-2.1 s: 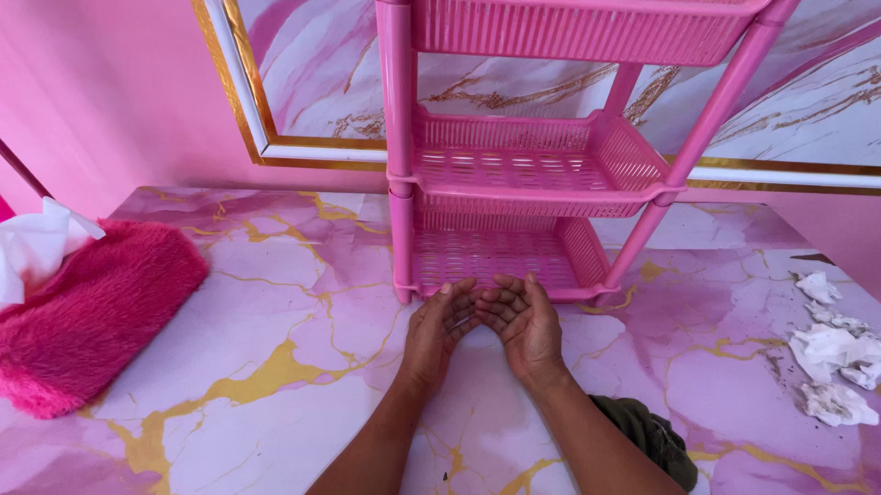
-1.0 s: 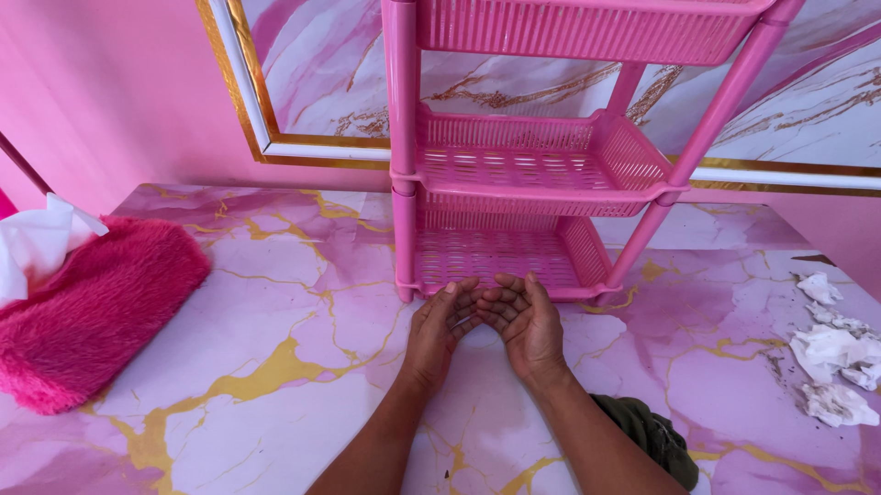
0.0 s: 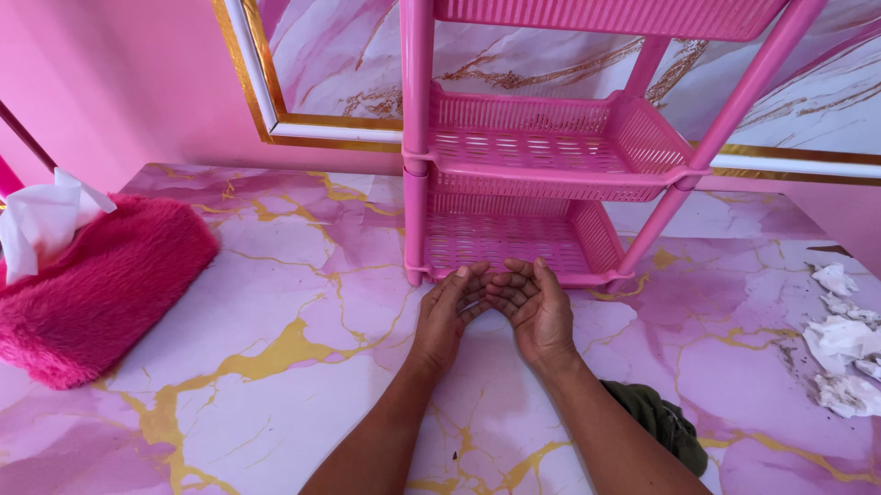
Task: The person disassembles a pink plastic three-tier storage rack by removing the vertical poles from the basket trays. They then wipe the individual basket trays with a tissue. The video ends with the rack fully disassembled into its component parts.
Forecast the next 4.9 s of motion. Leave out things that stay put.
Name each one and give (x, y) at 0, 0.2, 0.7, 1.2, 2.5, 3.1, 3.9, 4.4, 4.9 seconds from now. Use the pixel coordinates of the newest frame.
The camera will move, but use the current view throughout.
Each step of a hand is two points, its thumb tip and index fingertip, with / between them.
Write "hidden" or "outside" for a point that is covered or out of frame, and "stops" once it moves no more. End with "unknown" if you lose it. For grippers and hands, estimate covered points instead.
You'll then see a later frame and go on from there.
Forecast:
pink plastic storage rack: (553, 142) (553, 142) (553, 142) (553, 142) (551, 155) (537, 163) stops
pink basket tray: (516, 245) (516, 245) (516, 245) (516, 245) (518, 246) (505, 263) (514, 263) stops
pink plastic pole: (414, 223) (414, 223) (414, 223) (414, 223) (451, 254) (425, 257) stops
dark green cloth: (661, 424) (661, 424) (661, 424) (616, 361) (516, 285) (559, 241) (471, 255) (507, 246) (539, 236)
left hand: (459, 270)/(484, 265) (461, 271)/(485, 266) (510, 316)/(510, 300) (465, 289)/(459, 273) (453, 292)/(439, 261) (449, 288)/(433, 284) (440, 291)/(439, 269) (441, 293)/(440, 260) (439, 294)/(426, 243)
right hand: (544, 262)/(510, 264) (541, 260)/(509, 263) (568, 369)/(559, 336) (612, 357)/(596, 320) (522, 298)/(496, 271) (556, 239)/(556, 224) (480, 265)/(478, 267) (511, 235)/(512, 212) (538, 226)/(539, 202)

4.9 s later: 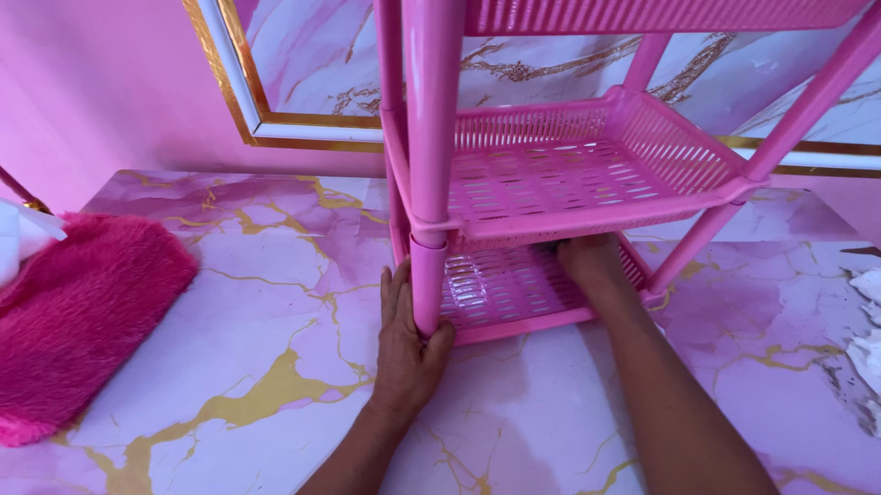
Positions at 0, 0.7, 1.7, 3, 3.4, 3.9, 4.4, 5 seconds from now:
pink plastic storage rack: (557, 170) (550, 167) (555, 175) (555, 190) (553, 189) (553, 190) (554, 187) (554, 179)
pink basket tray: (530, 285) (526, 278) (520, 299) (521, 300) (520, 298) stops
pink plastic pole: (428, 289) (421, 281) (411, 290) (441, 307) (449, 307) stops
dark green cloth: (551, 249) (462, 269) (505, 227) (458, 365) (472, 383) (487, 371) (479, 372) (449, 417)
left hand: (443, 324)/(426, 267) (435, 321)/(424, 265) (421, 211)/(416, 190) (441, 350)/(432, 330) (450, 353)/(436, 337) stops
right hand: (548, 235)/(548, 208) (472, 284)/(469, 288) (544, 251)/(509, 221) (468, 372)/(452, 347) (487, 393)/(473, 373) (500, 379)/(489, 359) (475, 356)/(470, 338) (471, 444)/(450, 414)

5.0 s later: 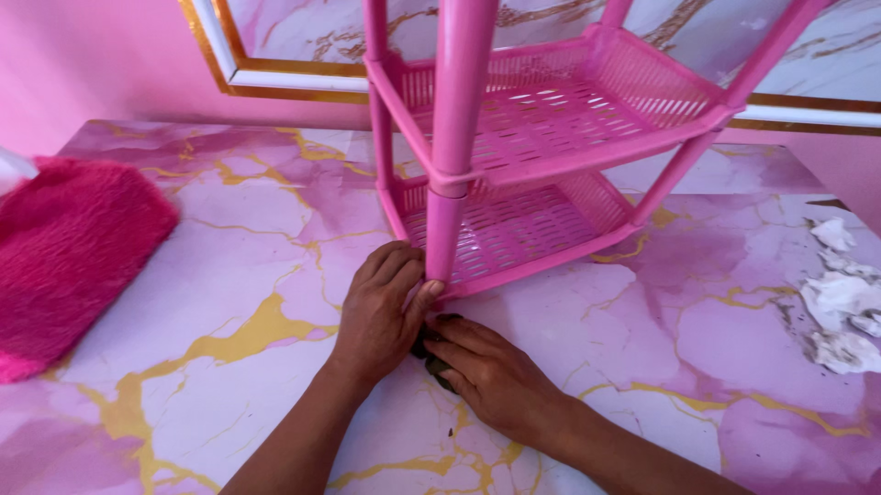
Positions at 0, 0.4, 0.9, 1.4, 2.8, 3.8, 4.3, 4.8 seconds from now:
pink plastic storage rack: (540, 115) (542, 124) (532, 119) (513, 115) (474, 112) (489, 107) (475, 107) (469, 101)
pink basket tray: (507, 231) (513, 238) (509, 231) (494, 227) (449, 239) (468, 224) (449, 223) (444, 217)
pink plastic pole: (442, 241) (444, 248) (437, 249) (441, 254) (510, 256) (598, 198) (595, 195) (591, 190)
dark green cloth: (438, 353) (629, 252) (594, 237) (567, 234) (522, 260) (499, 266) (488, 304) (485, 305)
left hand: (440, 285)/(429, 272) (457, 314)/(432, 262) (452, 305)/(440, 255) (458, 310)/(437, 271) (381, 252)/(352, 196) (444, 300)/(431, 260) (461, 306)/(449, 269) (463, 309)/(452, 268)
right hand: (458, 377)/(439, 350) (641, 265)/(630, 243) (588, 263)/(580, 235) (573, 253)/(557, 229) (535, 265)/(517, 241) (517, 286)/(503, 256) (507, 304)/(487, 276) (508, 305)/(489, 278)

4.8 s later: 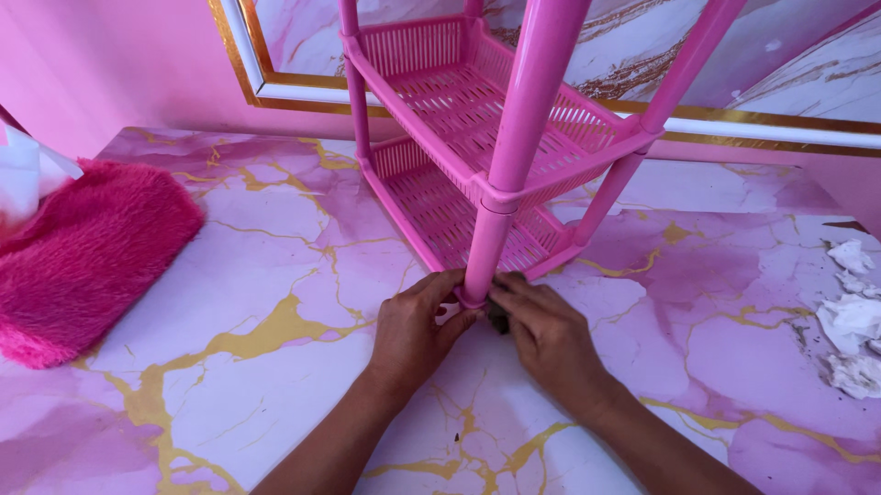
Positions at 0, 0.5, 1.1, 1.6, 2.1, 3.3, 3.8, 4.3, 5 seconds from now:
pink plastic storage rack: (489, 113) (485, 116) (484, 116) (481, 116) (479, 102) (501, 98) (547, 106) (578, 101) (576, 85)
pink basket tray: (461, 224) (457, 224) (456, 225) (461, 220) (455, 211) (491, 230) (509, 229) (540, 222) (536, 220)
pink plastic pole: (607, 201) (603, 198) (602, 200) (609, 196) (614, 180) hidden hidden hidden hidden
dark green cloth: (501, 311) (506, 297) (527, 276) (568, 326) (636, 346) stops
left hand: (478, 315)/(468, 274) (480, 314)/(469, 274) (481, 317)/(470, 276) (500, 302)/(475, 272) (523, 287)/(503, 258) (467, 258)/(440, 230) (409, 249)/(384, 218) (460, 279)/(440, 255) (484, 291)/(471, 265)
right hand: (523, 312)/(504, 285) (522, 319)/(500, 292) (550, 291)/(526, 260) (587, 345)/(573, 330) (541, 275)/(536, 231) (588, 198)/(605, 221) (657, 178)/(699, 163) (416, 202)/(421, 230) (458, 180)/(478, 214)

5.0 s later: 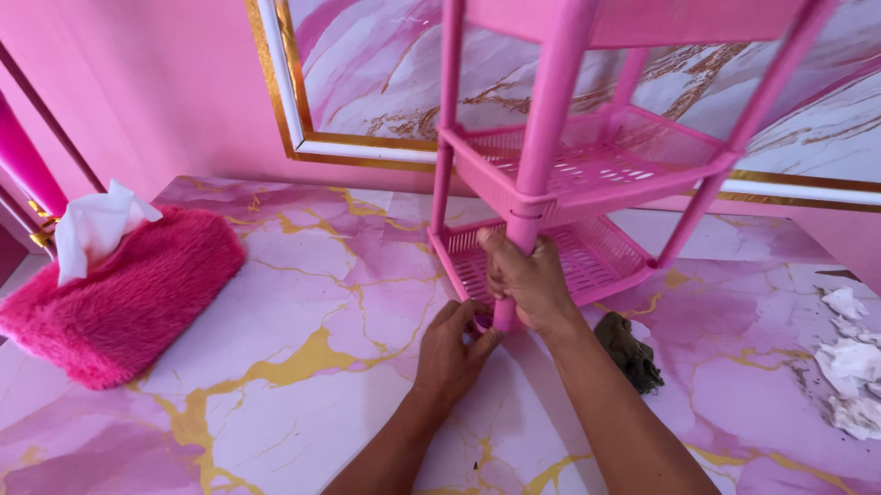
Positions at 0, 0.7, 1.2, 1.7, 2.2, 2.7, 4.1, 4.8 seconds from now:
pink plastic storage rack: (585, 158) (569, 174) (559, 178) (576, 190) (594, 163) (590, 136) (613, 161) (681, 200)
pink basket tray: (551, 268) (532, 294) (522, 301) (542, 305) (512, 282) (429, 284) (468, 313) (480, 323)
pink plastic pole: hidden hidden hidden (454, 173) (444, 173) (311, 206) (327, 273) (345, 287)
dark green cloth: (628, 353) (628, 353) (659, 367) (719, 384) stops
left hand: (503, 329)/(491, 306) (466, 310)/(450, 288) (464, 322)/(444, 303) (502, 362)/(487, 321) (521, 371)/(498, 356) (500, 378)/(478, 377) (589, 414)/(581, 396) (611, 422)/(602, 398)
right hand: (484, 232)/(501, 260) (604, 268)/(595, 274) (642, 373)/(639, 350) (469, 285)/(477, 307) (521, 248)/(541, 280) (593, 244)/(607, 278) (661, 273)/(663, 273) (676, 323)/(697, 312)

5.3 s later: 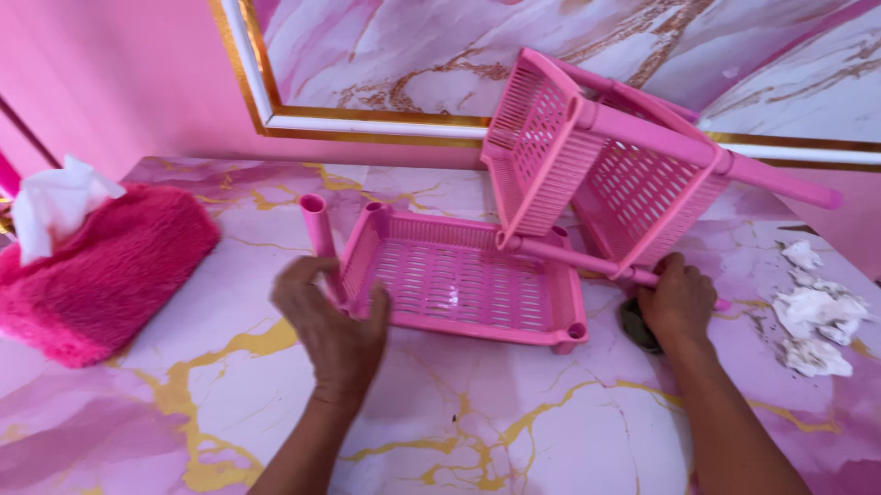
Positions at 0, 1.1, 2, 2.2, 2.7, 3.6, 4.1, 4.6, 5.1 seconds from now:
pink plastic storage rack: (613, 172) (633, 150) (633, 150) (633, 150) (633, 150) (599, 176) stops
pink basket tray: (461, 282) (530, 286) (432, 242) (436, 226) (371, 210) (358, 203) stops
pink plastic pole: (324, 247) (443, 201) (590, 257) (602, 251) (565, 272) (516, 307) stops
left hand: (382, 289)/(344, 263) (444, 322)/(425, 306) (513, 328)/(481, 317) (442, 312)/(421, 302) (401, 286)/(402, 261) (503, 280)/(494, 277) (487, 276)/(484, 265) (491, 277)/(484, 256) (476, 286)/(477, 276)
right hand: (640, 285)/(663, 264) (412, 201)/(423, 233) (581, 270)/(584, 244) (590, 267)/(591, 239) (560, 291)/(552, 266) (521, 306)/(531, 280) (503, 310)/(515, 293) (497, 310)/(518, 293) (497, 318)/(515, 299)

